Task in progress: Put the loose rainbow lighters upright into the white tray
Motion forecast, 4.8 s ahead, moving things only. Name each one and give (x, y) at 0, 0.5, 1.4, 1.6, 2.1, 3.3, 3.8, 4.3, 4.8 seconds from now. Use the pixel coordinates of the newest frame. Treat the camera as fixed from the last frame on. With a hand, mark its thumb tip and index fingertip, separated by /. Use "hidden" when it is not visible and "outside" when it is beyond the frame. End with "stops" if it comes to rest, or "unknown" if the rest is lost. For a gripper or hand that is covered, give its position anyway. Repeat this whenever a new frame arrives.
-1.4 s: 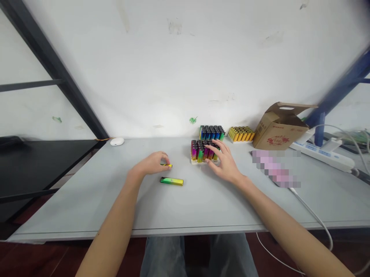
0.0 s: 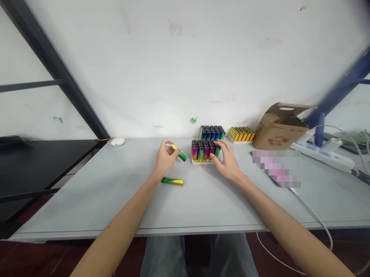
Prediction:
green-yellow gradient lighter: (179, 153) (170, 146) (176, 150) (176, 154) (177, 157) (179, 151) (178, 155) stops
left hand: (182, 148)/(174, 146) (169, 143)/(169, 144) (176, 141)/(184, 146) (176, 144)/(179, 154) (178, 147)/(175, 159) (181, 144)/(185, 149) (178, 148)/(180, 156) (179, 149)/(180, 155) (179, 147)/(183, 156)

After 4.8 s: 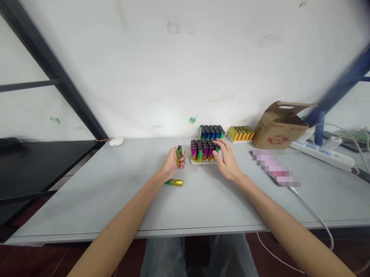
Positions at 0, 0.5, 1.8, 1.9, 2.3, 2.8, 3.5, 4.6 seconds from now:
green-yellow gradient lighter: (179, 156) (183, 154) (200, 159) (204, 158) (207, 154) stops
green-yellow gradient lighter: (173, 182) (173, 182) (173, 182) (173, 182) (173, 182) (173, 182) (177, 167) (198, 156)
left hand: (178, 147)/(182, 156) (187, 149)/(187, 152) (204, 164)/(207, 164) (200, 161)/(201, 159) (187, 154)/(188, 157) (184, 155)/(185, 158) (180, 168)/(177, 167) (198, 161)/(193, 160)
right hand: (215, 152)/(212, 143) (215, 152)/(212, 142) (207, 158)/(208, 156) (210, 155)/(211, 153) (211, 154)/(211, 152) (211, 154)/(209, 148) (211, 154)/(209, 149) (208, 157)/(207, 153)

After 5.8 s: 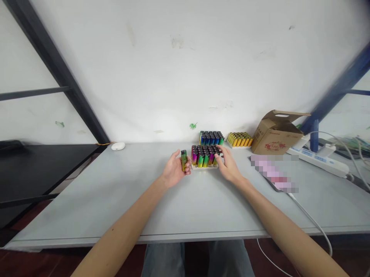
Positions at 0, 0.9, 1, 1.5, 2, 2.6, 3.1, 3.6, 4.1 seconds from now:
green-yellow gradient lighter: (184, 161) (181, 161) (182, 161) (180, 160) (182, 162) (183, 163) (185, 160) (195, 166) (201, 165)
left hand: (180, 150)/(188, 160) (183, 154)/(185, 160) (182, 153)/(185, 161) (180, 152)/(183, 159) (182, 156)/(184, 160) (184, 156)/(185, 161) (183, 155)/(190, 158) (200, 164)/(199, 164) (206, 174)/(205, 171)
right hand: (216, 155)/(216, 146) (215, 156)/(215, 146) (215, 156)/(215, 146) (215, 156)/(215, 146) (215, 156)/(215, 146) (215, 156)/(214, 146) (214, 156)/(214, 146) (215, 157)/(214, 147) (209, 164)/(204, 160)

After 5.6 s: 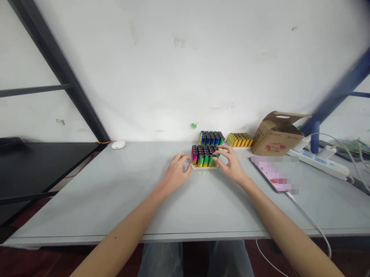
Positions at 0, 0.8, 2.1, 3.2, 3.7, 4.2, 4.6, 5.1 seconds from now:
green-yellow gradient lighter: (211, 161) (194, 143) stops
white tray of rainbow lighters: (206, 158) (205, 158) (197, 160) (192, 154) (192, 154) (190, 148) (189, 143) (189, 142)
left hand: (189, 164)/(193, 161) (189, 169)/(190, 160) (191, 170)/(188, 151) (182, 162)/(178, 161) (197, 175)/(187, 164) (195, 169)/(185, 158) (195, 159)/(184, 152) (196, 158)/(184, 151)
right hand: (215, 158)/(214, 155) (211, 168)/(212, 160) (207, 170)/(206, 153) (209, 165)/(206, 159) (201, 176)/(198, 166) (194, 168)/(198, 157) (193, 159)/(197, 151) (196, 158)/(198, 149)

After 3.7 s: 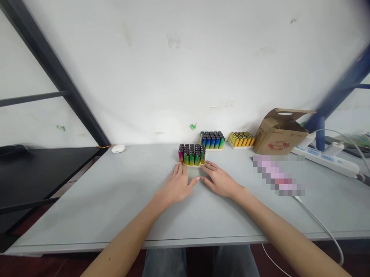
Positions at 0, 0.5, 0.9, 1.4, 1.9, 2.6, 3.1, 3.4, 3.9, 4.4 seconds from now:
white tray of rainbow lighters: (191, 156) (189, 150) (188, 144) stops
left hand: (198, 178)/(187, 166) (195, 171)/(185, 160) (195, 161)/(184, 154) (196, 160)/(184, 153) (196, 159)/(183, 151) (196, 169)/(191, 164) stops
right hand: (201, 178)/(199, 167) (195, 170)/(198, 158) (193, 161)/(197, 152) (196, 159)/(198, 150) (207, 160)/(209, 151) (206, 160)/(210, 151) (208, 156)/(213, 151) (209, 155)/(215, 150) (211, 156)/(216, 149) (212, 158)/(216, 151)

